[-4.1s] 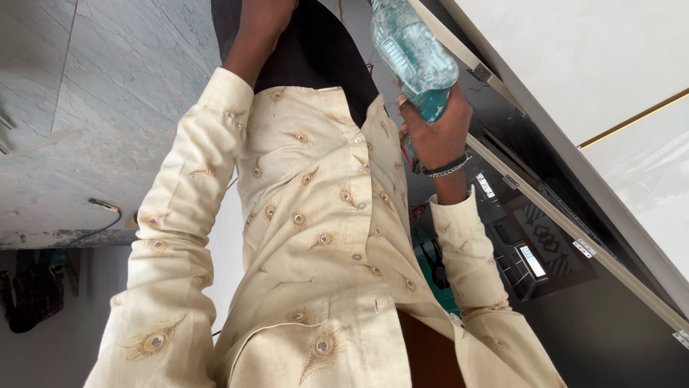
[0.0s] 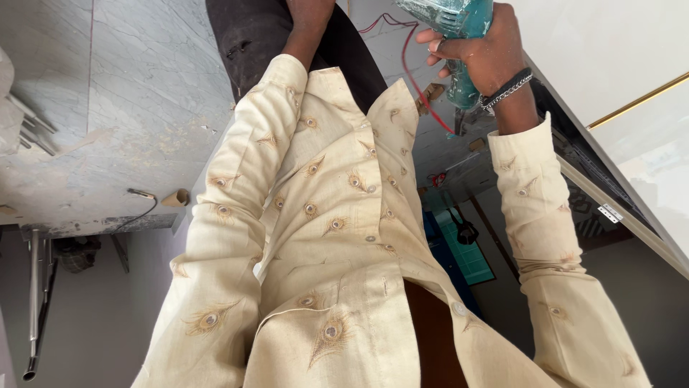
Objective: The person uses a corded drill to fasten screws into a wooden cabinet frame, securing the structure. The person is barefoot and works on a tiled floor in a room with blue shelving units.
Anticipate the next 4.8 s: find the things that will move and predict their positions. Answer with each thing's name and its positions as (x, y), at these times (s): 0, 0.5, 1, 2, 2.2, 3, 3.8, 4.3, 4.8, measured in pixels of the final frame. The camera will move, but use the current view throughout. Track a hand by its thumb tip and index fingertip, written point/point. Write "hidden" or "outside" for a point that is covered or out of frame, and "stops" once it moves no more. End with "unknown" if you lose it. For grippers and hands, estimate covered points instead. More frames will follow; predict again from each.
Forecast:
teal corded drill: (458, 22) (462, 63) (450, 70) (436, 165) (436, 168) (465, 177) (496, 178) (541, 166) (560, 140)
bunch of screws: hidden hidden (395, 130) (383, 197) (386, 201) (436, 177) (449, 91) (454, 60) (458, 35)
brown and cream hinged door panel: hidden hidden (463, 30) (463, 30) (463, 30) (463, 30) (463, 30) (463, 30) (513, 55)
right hand: (435, 44)/(428, 22) (442, 108)/(444, 75) (436, 109)/(433, 90) (413, 188)/(414, 178) (414, 189)/(417, 178) (443, 190)/(446, 180) (483, 194)/(481, 177) (527, 185)/(528, 168) (547, 166)/(548, 150)

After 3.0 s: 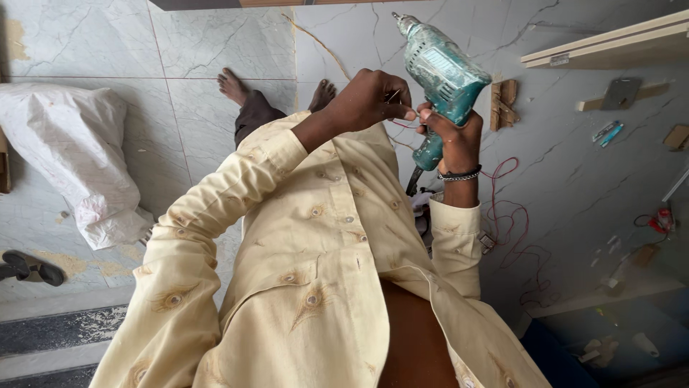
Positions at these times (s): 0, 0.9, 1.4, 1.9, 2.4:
teal corded drill: (444, 73) (497, 42) outside outside outside
bunch of screws: (394, 97) (336, 2) outside outside outside
brown and cream hinged door panel: (248, 3) (248, 3) (248, 3) outside outside
left hand: (410, 115)/(402, 110) outside/(350, 8) unknown
right hand: (427, 112)/(429, 99) (491, 75)/(482, 63) (578, 12)/outside outside outside

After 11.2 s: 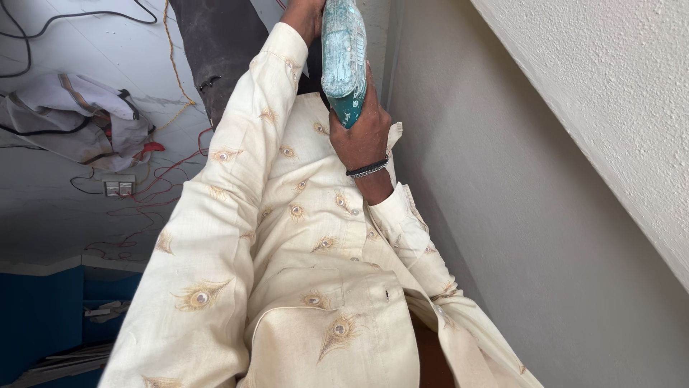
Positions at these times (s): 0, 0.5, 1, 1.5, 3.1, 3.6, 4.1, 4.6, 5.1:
teal corded drill: (343, 54) (350, 49) (353, 41) (348, 43) (419, 103) (416, 102) (421, 123) (431, 133) (446, 157)
bunch of screws: hidden (306, 22) (317, 15) (312, 10) (298, 1) (294, 3) outside outside (403, 6)
left hand: outside (339, 6)/(333, 33) (348, 0)/(351, 25) (338, 1)/(344, 21) outside/(303, 11) outside unknown
right hand: (335, 107)/(369, 61) (340, 99)/(369, 56) (345, 92)/(375, 44) (344, 88)/(370, 40) (396, 153)/(403, 142) (393, 149)/(402, 137) (397, 169)/(401, 162) (400, 182)/(413, 167) (410, 198)/(426, 182)

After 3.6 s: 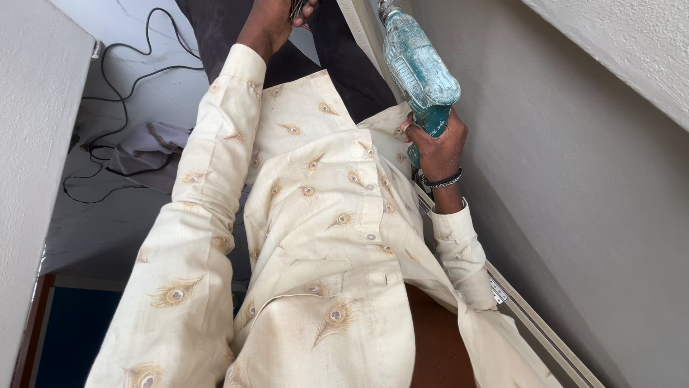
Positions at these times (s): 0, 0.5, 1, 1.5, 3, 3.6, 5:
teal corded drill: (420, 70) (423, 87) (434, 95) (456, 118) (496, 80) (493, 56) (492, 95)
bunch of screws: (296, 9) outside outside outside outside outside outside
brown and cream hinged door panel: (364, 38) (364, 38) (364, 38) (364, 38) (364, 38) (364, 38) (380, 39)
right hand: (405, 123)/(412, 110) (406, 140)/(409, 132) (411, 152)/(421, 134) (424, 167)/(439, 148) (533, 129)/(478, 81) (511, 95)/(457, 94) (510, 138)/(466, 115)

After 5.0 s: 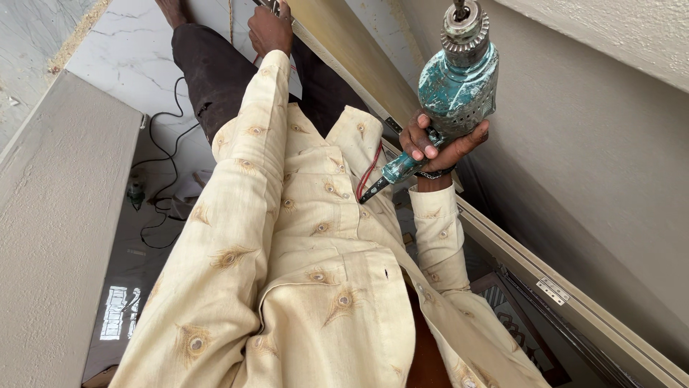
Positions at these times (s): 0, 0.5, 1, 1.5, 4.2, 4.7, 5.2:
teal corded drill: (458, 88) (460, 97) (422, 96) (340, 94) (322, 84) (319, 80) (357, 68)
bunch of screws: (270, 5) (298, 18) hidden hidden hidden hidden hidden
brown and cream hinged door panel: (350, 59) (364, 74) stops
left hand: outside/(271, 13) (316, 5)/(344, 2) (346, 5)/(352, 28) (326, 30)/(338, 39) unknown
right hand: (491, 128)/(433, 114) (494, 136)/(445, 107) (413, 143)/(451, 89) (348, 128)/(349, 77) (329, 114)/(323, 62) (331, 105)/(325, 57) (356, 114)/(370, 55)

